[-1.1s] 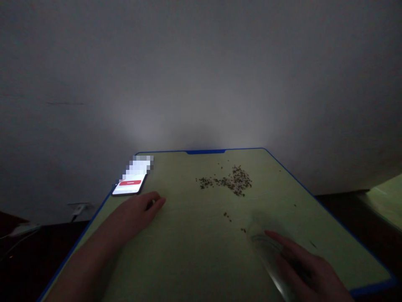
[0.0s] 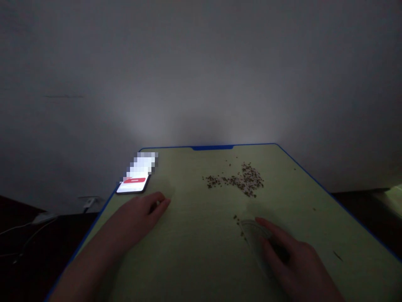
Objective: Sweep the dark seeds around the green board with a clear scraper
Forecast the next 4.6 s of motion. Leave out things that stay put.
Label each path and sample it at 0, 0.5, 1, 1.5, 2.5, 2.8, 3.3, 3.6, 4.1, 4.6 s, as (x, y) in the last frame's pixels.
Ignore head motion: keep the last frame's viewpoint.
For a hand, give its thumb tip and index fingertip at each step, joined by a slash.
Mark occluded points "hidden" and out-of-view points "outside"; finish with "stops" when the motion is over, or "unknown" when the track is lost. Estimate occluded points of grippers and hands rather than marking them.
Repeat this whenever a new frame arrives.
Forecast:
clear plastic scraper: (258, 245) (255, 237) (245, 222) (222, 244) outside outside (261, 242) (290, 265) (246, 188) (223, 182)
pile of dark seeds: (244, 180) (244, 180) (244, 180) (244, 180) (244, 180) (244, 180) (244, 180) (244, 180) (239, 180) (223, 182)
right hand: (263, 240)/(254, 220) (261, 233)/(253, 216) (252, 221)/(245, 207) (229, 239)/(219, 221) outside/(171, 296) outside (274, 252)/(265, 240) (298, 267)/(294, 268) (252, 188)/(250, 190) (231, 183)/(232, 186)

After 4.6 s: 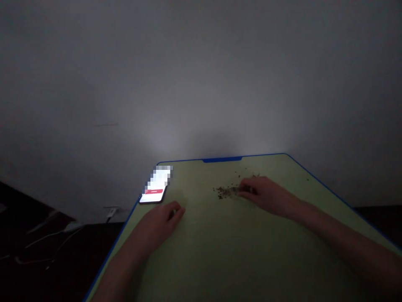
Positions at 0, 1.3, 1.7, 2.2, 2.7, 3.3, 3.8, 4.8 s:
clear plastic scraper: (234, 192) (239, 156) (237, 161) (248, 190) (290, 197) (310, 248) (257, 254) (258, 289)
pile of dark seeds: (234, 191) (253, 187) (253, 187) (251, 194) (262, 214) (262, 214) (263, 215) (257, 219)
right hand: (241, 193)/(242, 196) (241, 158)/(242, 153) (237, 164)/(235, 161) (255, 188)/(253, 192) (299, 197)/(286, 193) (305, 239)/(292, 228) (258, 244)/(250, 230) (264, 283)/(254, 262)

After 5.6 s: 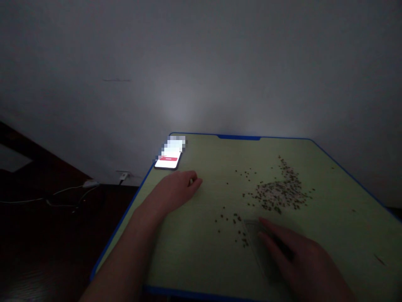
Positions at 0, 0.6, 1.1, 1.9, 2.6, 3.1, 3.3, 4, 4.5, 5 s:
clear plastic scraper: (258, 243) (253, 240) (251, 232) (249, 227) (239, 208) (226, 229) (227, 221) (231, 230) (213, 255) (205, 284)
right hand: (266, 237)/(258, 222) (260, 233)/(252, 219) (257, 227)/(251, 214) (255, 219)/(247, 207) (244, 202)/(237, 195) (227, 217)/(216, 211) (236, 215)/(223, 207) (233, 221)/(226, 210) (210, 241)/(199, 238) (201, 273)/(194, 276)

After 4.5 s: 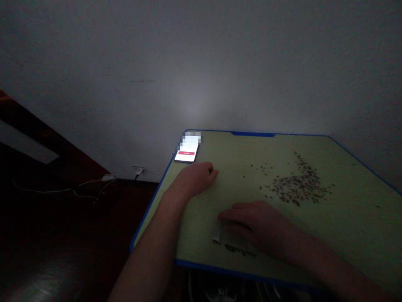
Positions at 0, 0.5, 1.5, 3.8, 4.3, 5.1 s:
clear plastic scraper: (234, 237) (229, 258) (241, 192) hidden (268, 130) (304, 151)
right hand: (230, 224)/(219, 222) (225, 249)/(218, 252) (245, 190)/(233, 181) unknown

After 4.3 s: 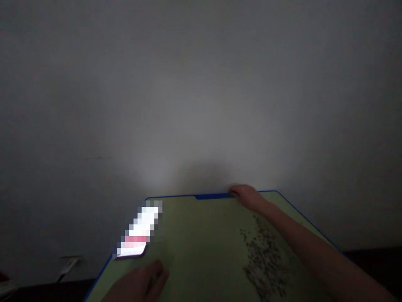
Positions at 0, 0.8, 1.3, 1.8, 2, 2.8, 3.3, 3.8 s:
clear plastic scraper: (232, 195) (269, 215) (255, 244) (344, 251) (349, 268) (249, 253) (268, 237) (258, 211)
pile of dark seeds: (265, 262) (265, 262) (262, 265) (263, 264) (263, 264) (250, 280) (246, 282) (246, 282)
right hand: (233, 193)/(230, 194) (271, 210)/(267, 210) (253, 237)/(249, 239) (343, 241)/(335, 240) (347, 259)/(340, 257) (245, 240)/(240, 238) (269, 230)/(265, 225) (261, 208)/(255, 204)

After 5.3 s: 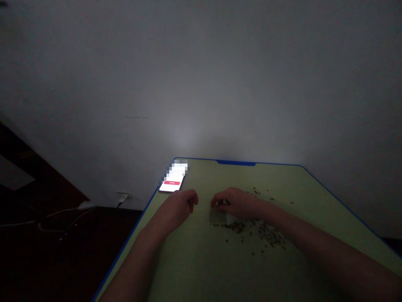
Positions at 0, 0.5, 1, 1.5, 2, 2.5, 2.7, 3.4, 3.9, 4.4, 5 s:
clear plastic scraper: (221, 217) (275, 243) (281, 259) (257, 258) (243, 250) (253, 257) (251, 265) (241, 287) (241, 274) (235, 273) (236, 270)
right hand: (218, 211)/(211, 210) (265, 222)/(260, 223) (272, 243)/(265, 242) (253, 240)/(246, 240) (242, 232)/(237, 232) (257, 245)/(249, 240) (253, 252)/(244, 248) (246, 267)/(240, 263) (246, 254)/(242, 251) (238, 254)/(233, 252) (237, 253)/(233, 250)

